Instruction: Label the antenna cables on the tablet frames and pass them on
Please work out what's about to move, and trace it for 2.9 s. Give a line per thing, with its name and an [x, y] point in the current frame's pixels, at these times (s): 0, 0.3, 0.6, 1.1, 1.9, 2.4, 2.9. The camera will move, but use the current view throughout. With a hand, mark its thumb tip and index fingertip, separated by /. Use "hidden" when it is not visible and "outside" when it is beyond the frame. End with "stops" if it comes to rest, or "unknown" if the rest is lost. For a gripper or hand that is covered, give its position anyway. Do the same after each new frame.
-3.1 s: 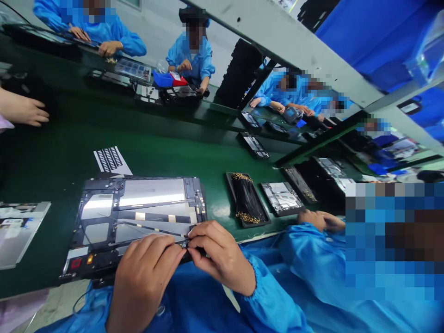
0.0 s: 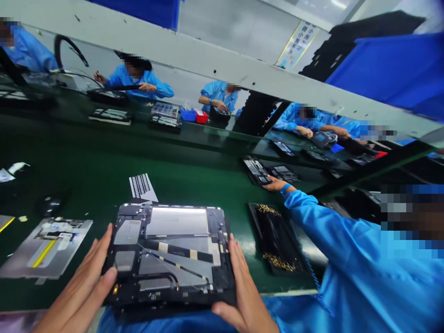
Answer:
black tablet frame with silver plate: [172, 252] [190, 175] [184, 191] stops
left hand: [108, 268]/[107, 229] [155, 175]/[155, 165] [155, 188]/[156, 183] [147, 200]/[144, 183] [146, 201]/[146, 185] [148, 200]/[148, 184] [113, 222]/[116, 220]
right hand: [216, 311]/[233, 246] [221, 194]/[227, 173] [209, 189]/[208, 185] [148, 193]/[148, 195] [151, 192]/[151, 193] [149, 177]/[149, 180] [160, 298]/[151, 300]

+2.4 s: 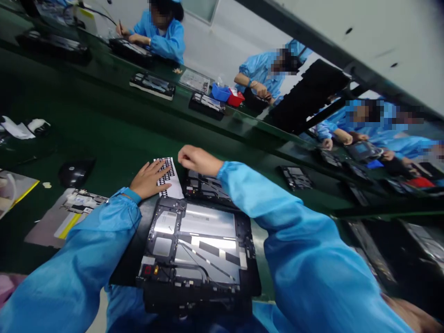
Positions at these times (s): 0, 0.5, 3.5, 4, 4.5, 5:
black tablet frame with silver plate: [198, 245] [198, 245] [222, 203] [217, 176] [217, 179] [217, 179]
left hand: [170, 185]/[171, 167] [155, 221]/[156, 217] [176, 225]/[170, 186] [201, 177]/[199, 172] [186, 179]/[179, 168] unknown
right hand: [181, 162]/[181, 166] [204, 316]/[198, 319] [275, 246]/[275, 220] [240, 190]/[237, 187] [281, 242]/[275, 239] [257, 272]/[253, 270]

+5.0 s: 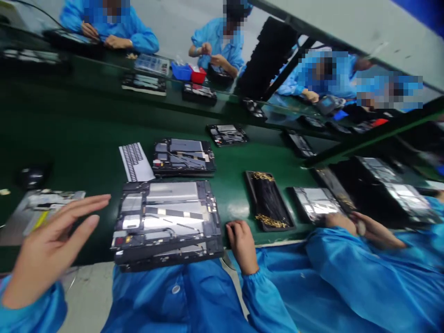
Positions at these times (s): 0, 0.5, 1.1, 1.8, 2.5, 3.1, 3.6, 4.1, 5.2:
black tablet frame on a tray: [228, 135] [228, 135] [228, 135] [228, 135] [228, 135] [228, 135] [228, 135] [177, 128] hidden
right hand: [226, 226]/[224, 227] [171, 259]/[161, 257] [157, 254]/[153, 250] [161, 250]/[156, 248] [166, 258]/[157, 248] [152, 272]/[148, 248] [195, 132]/[195, 128] [199, 127]/[202, 126] [137, 144]/[136, 142]

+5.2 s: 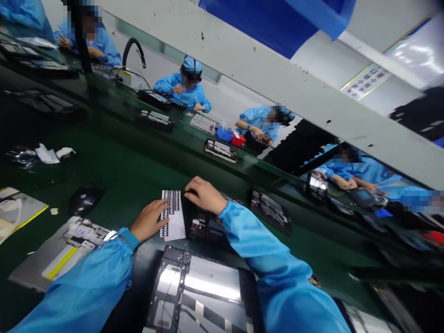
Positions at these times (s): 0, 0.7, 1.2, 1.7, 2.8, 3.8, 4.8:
left hand: [170, 216]/[170, 208] [200, 195]/[196, 191] [169, 220]/[172, 203] [171, 217]/[171, 200] outside outside outside
right hand: [189, 194]/[188, 191] [238, 196]/[238, 196] [175, 210]/[175, 211] [177, 205]/[176, 203] outside outside outside

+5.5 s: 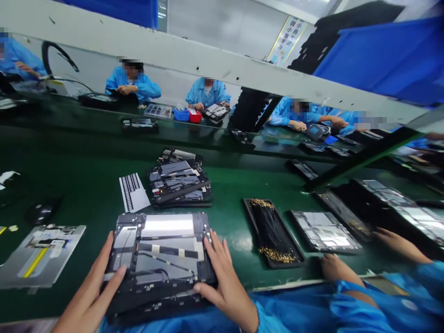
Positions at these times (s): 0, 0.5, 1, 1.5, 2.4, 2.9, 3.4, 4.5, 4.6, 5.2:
black tablet frame with silver plate: [161, 254] [154, 214] [147, 174] [177, 180] [170, 180] stops
black tablet frame with silver plate: hidden [169, 247] [169, 247] [169, 247] [169, 247] [169, 247] [169, 247] [181, 264] [178, 259] [171, 259]
black tablet frame on a tray: [178, 178] [180, 176] [206, 161] [206, 155] [158, 153] [154, 152] [150, 160] hidden hidden hidden
right hand: [196, 286]/[205, 243] [202, 163]/[202, 159] [231, 150]/[229, 151] [228, 148]/[226, 150] [174, 144]/[176, 146] [170, 143]/[173, 145] [166, 147]/[169, 148] [218, 263]/[222, 238] [216, 265]/[224, 239] [133, 192]/[134, 193]

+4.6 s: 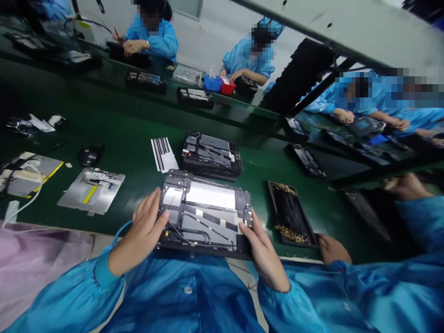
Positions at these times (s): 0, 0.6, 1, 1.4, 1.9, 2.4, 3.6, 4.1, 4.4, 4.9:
left hand: [166, 217]/[162, 192] [165, 164]/[162, 155] [163, 167]/[157, 150] [164, 165]/[160, 150] [146, 170]/[149, 159] [181, 251]/[186, 249] [183, 250]/[188, 250] stops
right hand: [243, 224]/[248, 207] [163, 153]/[164, 154] [159, 160]/[160, 156] [175, 141]/[170, 143] [204, 257]/[199, 254] [201, 252]/[197, 249] [202, 252]/[196, 250] [201, 250]/[196, 247] [205, 253]/[202, 245] [200, 254]/[197, 247]

